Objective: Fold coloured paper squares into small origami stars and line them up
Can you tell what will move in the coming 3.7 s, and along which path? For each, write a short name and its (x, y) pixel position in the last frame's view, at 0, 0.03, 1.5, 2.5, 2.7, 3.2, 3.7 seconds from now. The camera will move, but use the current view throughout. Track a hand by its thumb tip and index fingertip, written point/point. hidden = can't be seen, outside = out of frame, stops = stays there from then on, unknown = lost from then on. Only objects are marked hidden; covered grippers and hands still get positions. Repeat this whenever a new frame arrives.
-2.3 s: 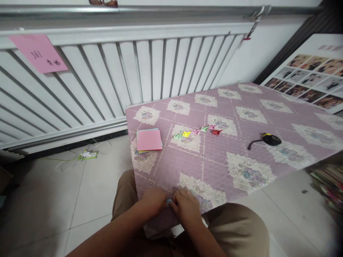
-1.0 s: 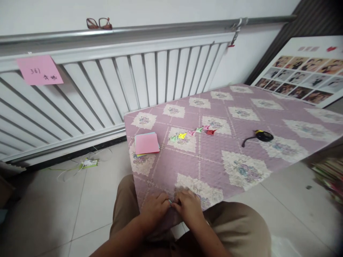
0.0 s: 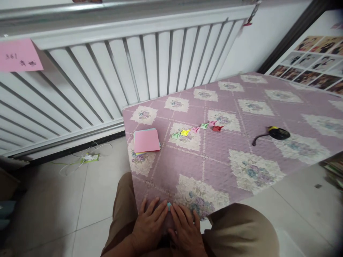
blue origami star: (169, 205) (169, 206) (169, 214) (171, 204) (172, 202) (172, 200) (170, 199)
left hand: (166, 225)/(169, 209) (166, 225)/(169, 209) (164, 213)/(165, 214) (159, 203)/(162, 205) (160, 202)/(163, 203) (164, 203)/(167, 202) (164, 204)/(169, 205)
right hand: (173, 226)/(168, 209) (172, 225)/(168, 209) (173, 213)/(170, 214) (179, 207)/(179, 211) (182, 205)/(181, 208) (180, 206)/(178, 198) (176, 199)/(171, 200)

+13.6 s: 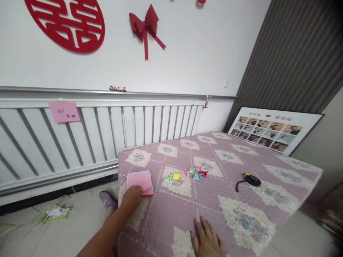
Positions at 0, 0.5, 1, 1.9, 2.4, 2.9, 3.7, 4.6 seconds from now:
left hand: (141, 191)/(142, 193) (140, 190)/(140, 194) (141, 192)/(141, 191) (144, 193)/(143, 191) (142, 190)/(141, 191) (141, 188)/(141, 189) (140, 183)/(139, 187) (139, 181)/(138, 184)

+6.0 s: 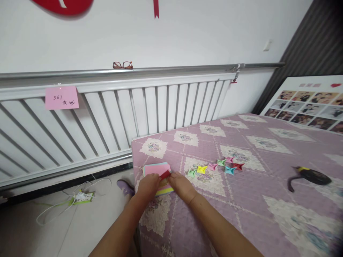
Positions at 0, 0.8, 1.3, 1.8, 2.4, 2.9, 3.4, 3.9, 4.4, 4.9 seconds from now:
pale yellow paper square: (164, 186) (169, 186) (196, 249) outside outside outside stops
stack of coloured paper squares: (157, 173) (159, 173) (158, 180) stops
left hand: (160, 178)/(158, 182) (162, 180)/(160, 184) (172, 217)/(172, 208) outside outside outside outside outside outside outside
right hand: (170, 181)/(167, 183) (178, 192)/(175, 195) outside outside outside outside outside outside outside outside

